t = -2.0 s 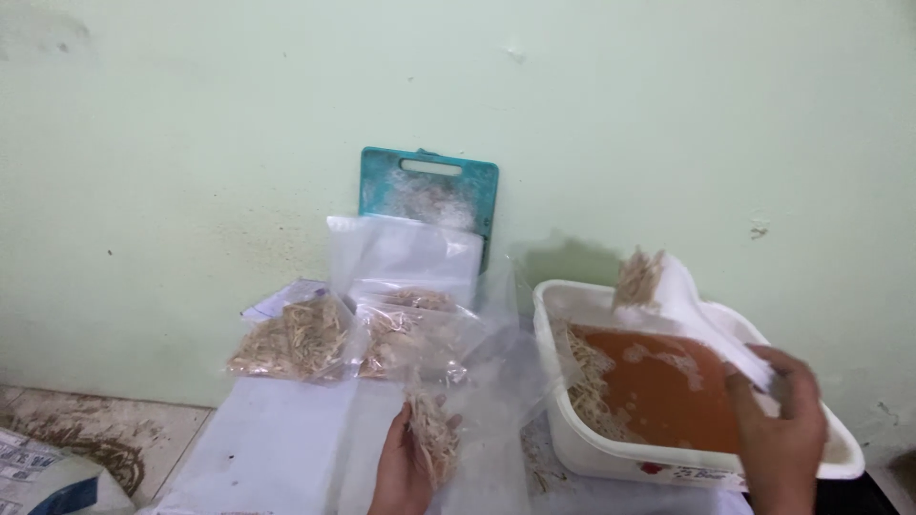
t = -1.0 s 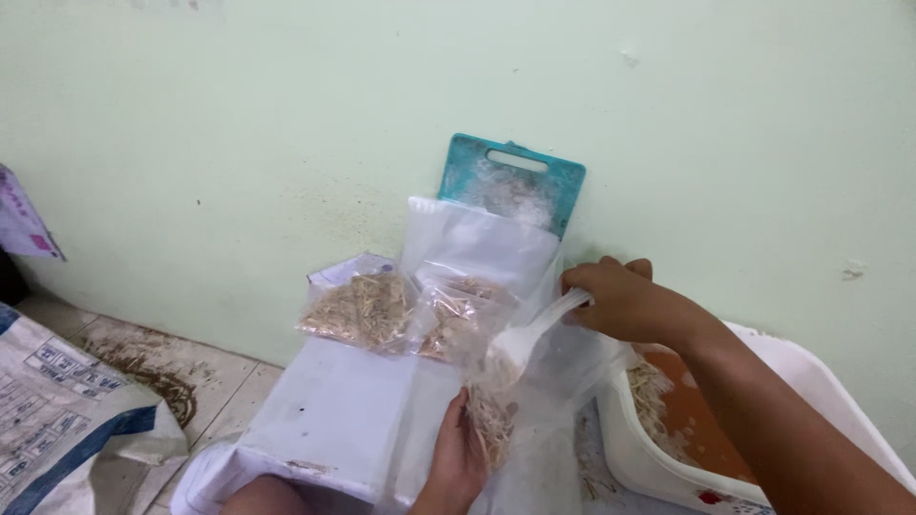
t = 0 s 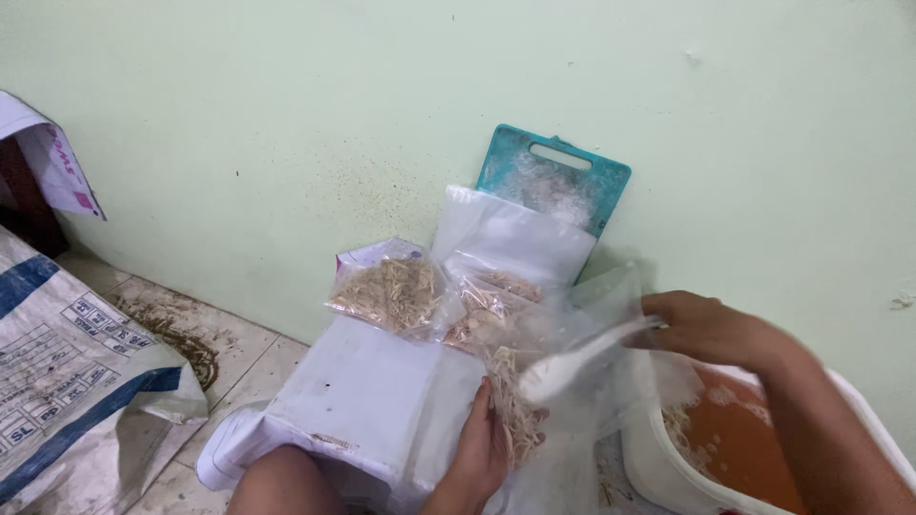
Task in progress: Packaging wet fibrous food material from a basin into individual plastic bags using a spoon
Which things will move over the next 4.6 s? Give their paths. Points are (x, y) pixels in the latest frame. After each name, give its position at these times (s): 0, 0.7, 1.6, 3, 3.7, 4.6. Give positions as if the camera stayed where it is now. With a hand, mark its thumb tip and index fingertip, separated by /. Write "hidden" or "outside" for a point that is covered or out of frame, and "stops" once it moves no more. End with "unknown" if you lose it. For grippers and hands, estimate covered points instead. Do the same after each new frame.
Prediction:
white plastic spoon: (582, 355) (580, 363) (594, 367) (680, 382) (614, 422) (635, 400)
clear plastic bag partly filled with fibers: (561, 393) (564, 397) (564, 399) (555, 411) stops
left hand: (483, 381)/(524, 380) (490, 384)/(524, 379) (502, 392)/(523, 386) (492, 387)/(514, 380) stops
right hand: (631, 340)/(623, 333) (621, 359)/(625, 345) (638, 363)/(634, 356) (759, 378)/(721, 368) (681, 403)/(655, 403) (708, 392)/(680, 385)

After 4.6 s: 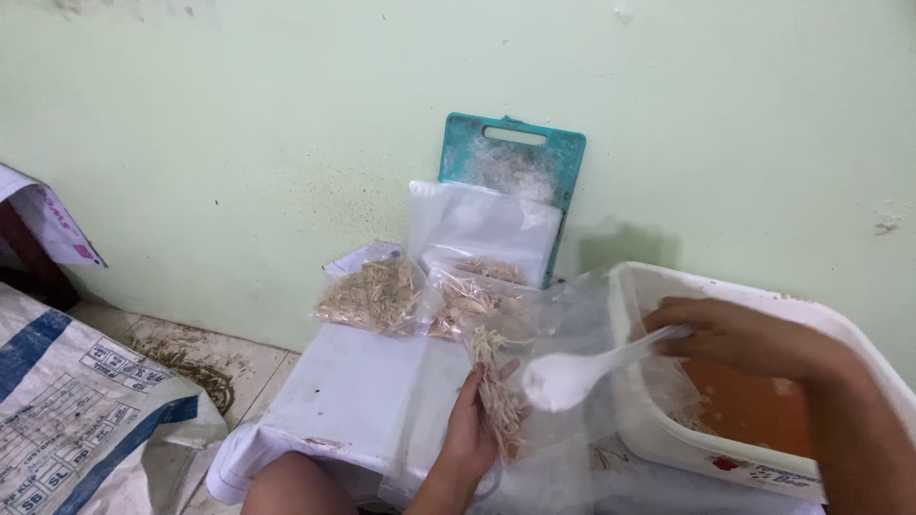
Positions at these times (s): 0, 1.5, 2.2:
white plastic spoon: (601, 365) (836, 360) (780, 363)
clear plastic bag partly filled with fibers: (538, 386) (521, 373) (512, 378)
left hand: (475, 369)/(503, 361) (460, 364)/(474, 349) (451, 371)/(463, 356)
right hand: (667, 346)/(644, 343) outside/(889, 387) (835, 381)/(822, 380)

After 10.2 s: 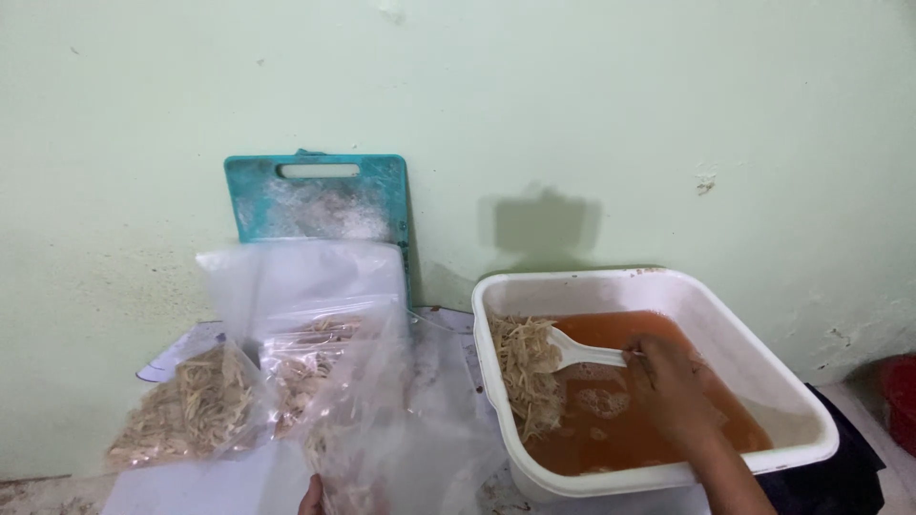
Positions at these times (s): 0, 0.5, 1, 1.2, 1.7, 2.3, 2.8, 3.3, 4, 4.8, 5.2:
white plastic spoon: (575, 352) (582, 351) (582, 369) (599, 356) (621, 352) (619, 350) (614, 354) (614, 354) (609, 357) (574, 349) (405, 452)
clear plastic bag partly filled with fibers: (389, 436) (392, 456) (400, 473) (399, 479) (401, 486) (398, 484) (402, 482) (405, 484) (401, 483) (399, 485) (389, 495)
left hand: (319, 476)/(336, 449) (314, 483)/(339, 452) (316, 488)/(351, 456) (314, 493)/(346, 460) (313, 500)/(347, 467) (312, 496)/(344, 464) (317, 493)/(349, 461) (317, 496)/(351, 462) (314, 502)/(348, 465) (309, 512)/(347, 472) outside/(341, 479)
right hand: (630, 361)/(629, 358) (622, 387)/(632, 367) (634, 398)/(632, 390) (646, 391)/(644, 389) (661, 390)/(665, 376) (663, 394)/(663, 376) (661, 393)/(664, 378) (660, 394)/(663, 382) (657, 395)/(659, 382) (671, 401)/(669, 366) (461, 440)/(456, 420)

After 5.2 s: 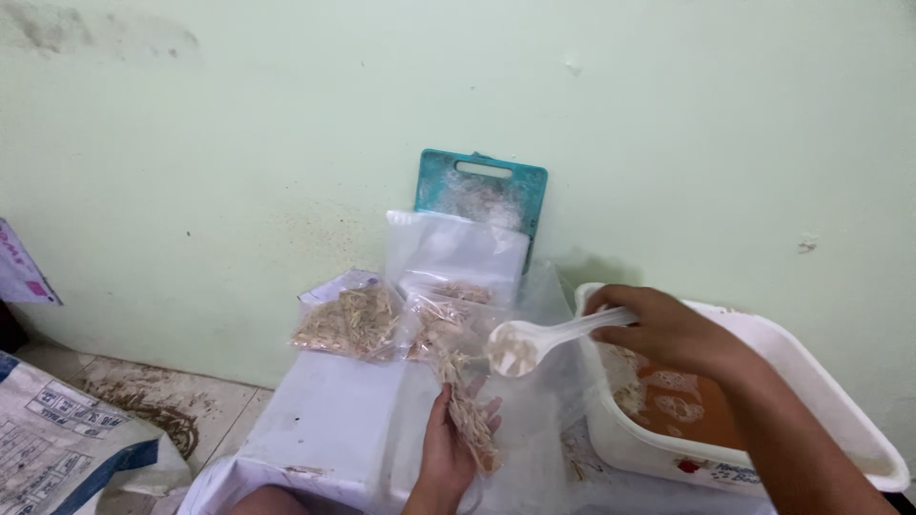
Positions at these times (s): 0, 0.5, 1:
white plastic spoon: (554, 336) (527, 351) (518, 345)
right hand: (599, 331)/(592, 324) (571, 343)/(563, 333) (561, 342)/(550, 329)

